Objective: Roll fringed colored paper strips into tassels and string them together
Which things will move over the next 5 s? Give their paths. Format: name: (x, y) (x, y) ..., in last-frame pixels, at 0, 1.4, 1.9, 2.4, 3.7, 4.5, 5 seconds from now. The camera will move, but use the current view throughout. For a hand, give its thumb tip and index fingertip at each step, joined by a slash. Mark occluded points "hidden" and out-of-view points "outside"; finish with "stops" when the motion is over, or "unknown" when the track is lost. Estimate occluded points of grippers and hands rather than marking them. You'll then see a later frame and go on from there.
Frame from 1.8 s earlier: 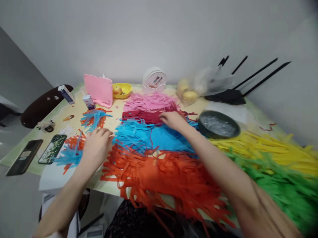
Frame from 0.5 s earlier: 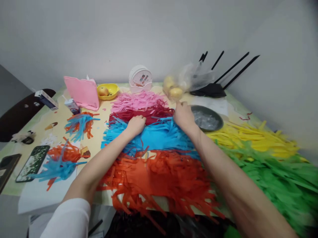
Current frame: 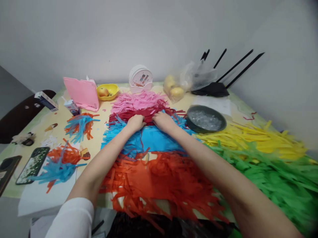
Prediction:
dark red fringed paper sheet: (148, 117) (89, 85) hidden hidden outside hidden hidden
left hand: (145, 123)/(144, 122) (68, 76)/(68, 75) (119, 150)/(121, 151) (126, 170)/(138, 165) (138, 172)/(133, 171) (157, 180)/(159, 165) (151, 170)/(143, 173)
right hand: (153, 120)/(153, 122) (146, 111)/(147, 108) (130, 157)/(124, 137) (167, 174)/(155, 163) (156, 170)/(157, 171) (171, 161)/(173, 168) (163, 170)/(168, 171)

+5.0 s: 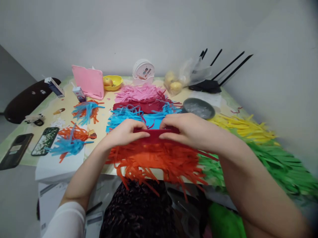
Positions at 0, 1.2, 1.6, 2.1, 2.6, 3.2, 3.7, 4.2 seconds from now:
left hand: (152, 134)/(145, 139) (149, 140)/(138, 143) (148, 138)/(143, 140) (141, 138)/(146, 140) (137, 136)/(138, 142) (143, 136)/(139, 137) (141, 137)/(144, 141) (143, 139)/(141, 140)
right hand: (161, 134)/(164, 136) (164, 138)/(167, 140) (166, 136)/(167, 138) (170, 141)/(167, 141) (170, 140)/(163, 145) (162, 137)/(163, 138) (165, 137)/(161, 141) (160, 139)/(160, 140)

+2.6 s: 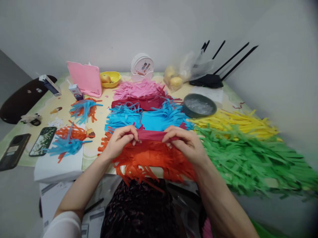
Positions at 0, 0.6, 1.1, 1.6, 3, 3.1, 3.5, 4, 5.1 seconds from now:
dark red fringed paper sheet: (151, 137) (151, 136) (151, 135) (149, 136) (147, 139) (138, 128) (141, 132) (142, 125) (132, 128)
left hand: (135, 136)/(136, 142) (142, 136)/(138, 137) (139, 137)/(143, 141) (141, 139)/(140, 140) (139, 138)/(142, 139) (139, 141)/(144, 140) (136, 133)/(139, 133) (138, 116)/(140, 116) (134, 114)/(134, 115)
right hand: (170, 139)/(163, 144) (162, 137)/(163, 137) (165, 136)/(161, 140) (159, 138)/(159, 139) (158, 143)/(150, 132) (152, 142)/(145, 141) (141, 137)/(138, 136) (145, 117)/(143, 114) (178, 96)/(181, 98)

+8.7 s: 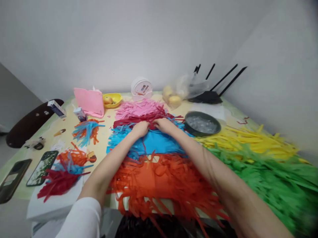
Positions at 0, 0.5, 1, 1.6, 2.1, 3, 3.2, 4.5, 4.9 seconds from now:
dark red fringed paper sheet: (148, 121) (148, 121) (148, 121) (150, 119) (150, 119) (149, 118) (144, 110) (142, 166) (152, 170)
left hand: (149, 127)/(151, 126) (149, 128)/(149, 126) (147, 127)/(149, 125) (148, 124)/(149, 122) (149, 120)/(146, 123) (142, 114)/(143, 113) (134, 104)/(137, 103) (129, 171)/(139, 163) (135, 163)/(139, 162)
right hand: (155, 125)/(153, 124) (158, 124)/(159, 125) (155, 124)/(156, 125) (153, 123)/(153, 120) (152, 122)/(152, 119) (146, 128)/(148, 124) (146, 127)/(147, 122) (160, 169)/(148, 165) (166, 167)/(159, 162)

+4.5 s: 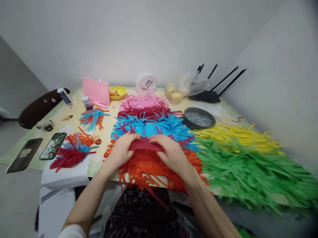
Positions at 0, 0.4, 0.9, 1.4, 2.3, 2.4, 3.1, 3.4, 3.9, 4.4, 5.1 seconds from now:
dark red fringed paper sheet: (143, 145) (152, 146) (159, 148) (160, 153) (156, 145) (156, 144) (158, 146) (160, 144) stops
left hand: (132, 148)/(141, 142) (138, 140)/(142, 140) (140, 143)/(147, 141) (151, 151)/(148, 152) (150, 146)/(141, 146) (151, 146)/(141, 144) (151, 146)/(144, 147) (151, 143)/(145, 145) (139, 146)/(144, 150) (147, 145)/(136, 153) (145, 143)/(147, 144)
right hand: (158, 147)/(148, 143) (164, 143)/(159, 140) (174, 148)/(165, 145) (181, 152)/(169, 163) (160, 145)/(172, 147) (160, 145)/(172, 148) (162, 146)/(179, 150) (168, 145)/(173, 149) (174, 150)/(172, 155) (166, 146)/(169, 149) (170, 147)/(167, 147)

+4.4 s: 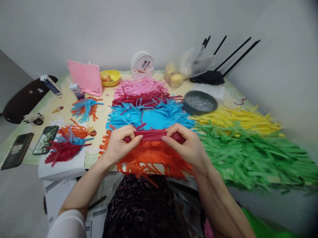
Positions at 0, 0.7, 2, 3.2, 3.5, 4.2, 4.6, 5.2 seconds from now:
dark red fringed paper sheet: (153, 136) (153, 135) (152, 136) (142, 134) (141, 127) (135, 123) (136, 125) (138, 130)
small clear plastic cap: hidden hidden hidden hidden hidden hidden (196, 91) (144, 124)
left hand: (142, 136)/(130, 145) (139, 135)/(142, 135) (139, 138)/(146, 138) (134, 132)/(140, 132) (142, 123)/(146, 123) (131, 106)/(133, 108) (137, 110)/(136, 111) (142, 126)/(143, 128)
right hand: (163, 136)/(166, 139) (167, 137)/(163, 137) (162, 138)/(160, 139) (140, 138)/(139, 138) (142, 124)/(140, 122) (185, 100)/(188, 97) (194, 94)/(192, 94) (144, 126)/(144, 125)

